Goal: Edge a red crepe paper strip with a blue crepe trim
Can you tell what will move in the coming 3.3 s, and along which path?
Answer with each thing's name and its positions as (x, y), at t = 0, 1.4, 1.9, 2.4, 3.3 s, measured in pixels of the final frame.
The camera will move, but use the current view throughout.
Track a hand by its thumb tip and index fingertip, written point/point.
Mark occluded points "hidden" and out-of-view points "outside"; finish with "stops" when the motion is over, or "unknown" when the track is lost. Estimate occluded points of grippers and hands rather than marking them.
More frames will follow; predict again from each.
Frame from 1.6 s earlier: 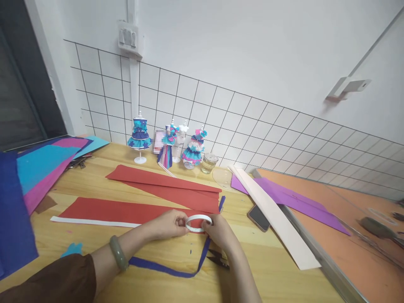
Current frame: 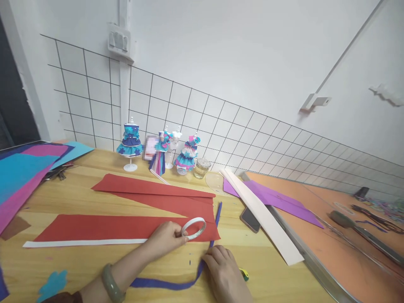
black thread snips: (232, 271) (219, 261) hidden hidden (224, 274)
narrow blue crepe strip: (189, 284) (210, 284) hidden hidden (215, 279)
left hand: (188, 238)/(186, 245) (187, 237)/(182, 245) (188, 237)/(183, 244) (188, 238)/(183, 245) (180, 242)/(183, 238)
right hand: (210, 263)/(199, 262) (230, 269)/(220, 261) unknown

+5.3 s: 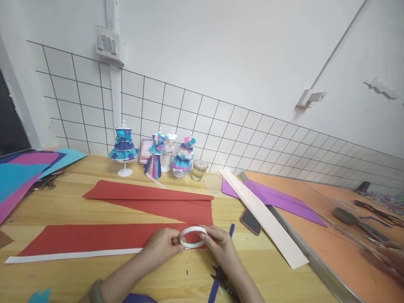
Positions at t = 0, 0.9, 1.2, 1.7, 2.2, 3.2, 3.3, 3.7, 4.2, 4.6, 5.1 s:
white tape roll: (193, 237) (196, 239) (199, 239) (202, 237) (206, 236) (211, 233) (212, 233) (215, 233) (218, 232) stops
right hand: (201, 234)/(195, 230) (198, 238)/(196, 244) (202, 237)/(200, 242) (208, 237)/(204, 240) (214, 238)/(210, 239) (220, 231)/(217, 236) (221, 230)/(217, 235) (223, 227)/(220, 234) (225, 224)/(219, 225) (229, 224)/(222, 224) (230, 225)/(222, 222)

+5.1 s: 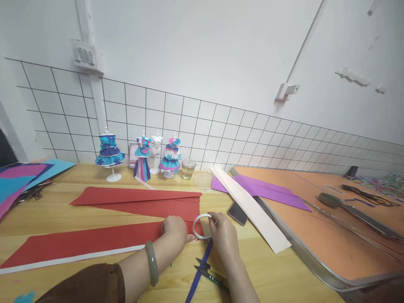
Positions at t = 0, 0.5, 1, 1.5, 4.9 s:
white tape roll: (203, 226) (204, 227) (209, 225) (212, 227) hidden
left hand: (195, 237)/(182, 233) (200, 237)/(194, 242) (199, 238)/(192, 243) (200, 239)/(192, 241) outside
right hand: (213, 218)/(207, 216) (214, 219)/(208, 215) (217, 217)/(210, 212) (220, 218)/(216, 213) unknown

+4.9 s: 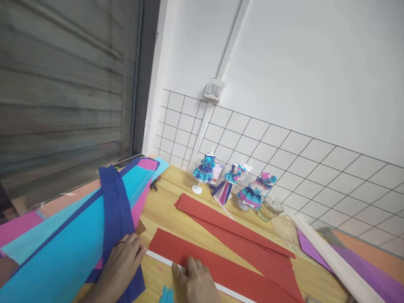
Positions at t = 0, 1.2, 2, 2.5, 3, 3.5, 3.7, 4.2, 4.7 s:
wide dark blue crepe sheet: (119, 226) (119, 232) (144, 185) (118, 203) (109, 243) (108, 238) stops
left hand: (145, 244)/(142, 254) (120, 235)/(119, 216) (158, 164)/(159, 160) (137, 180)/(155, 178) (124, 223)/(135, 222) (139, 250)/(142, 254) (140, 250)/(143, 254) (140, 249)/(143, 255) (140, 245)/(144, 247)

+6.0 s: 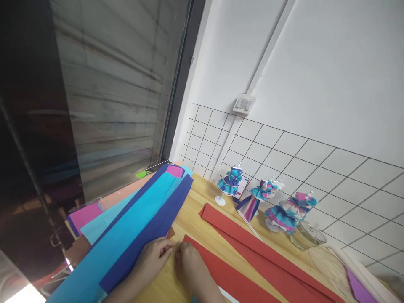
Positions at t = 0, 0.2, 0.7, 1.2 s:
left hand: (172, 247)/(174, 253) (170, 247)/(173, 254) (171, 255)/(173, 266) (170, 252)/(173, 261)

